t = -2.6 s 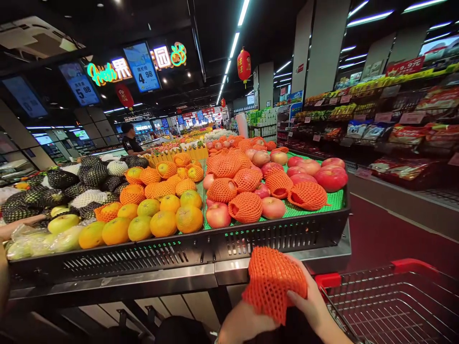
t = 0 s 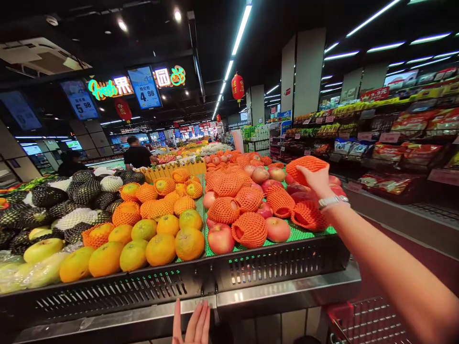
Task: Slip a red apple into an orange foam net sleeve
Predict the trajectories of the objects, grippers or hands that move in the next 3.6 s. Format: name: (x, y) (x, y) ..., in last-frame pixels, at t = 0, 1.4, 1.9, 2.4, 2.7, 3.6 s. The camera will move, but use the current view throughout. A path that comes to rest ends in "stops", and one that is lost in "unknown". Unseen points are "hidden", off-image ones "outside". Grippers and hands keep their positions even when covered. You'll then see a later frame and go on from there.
orange foam net sleeve: hidden hidden hidden (319, 338) (281, 330) (262, 321)

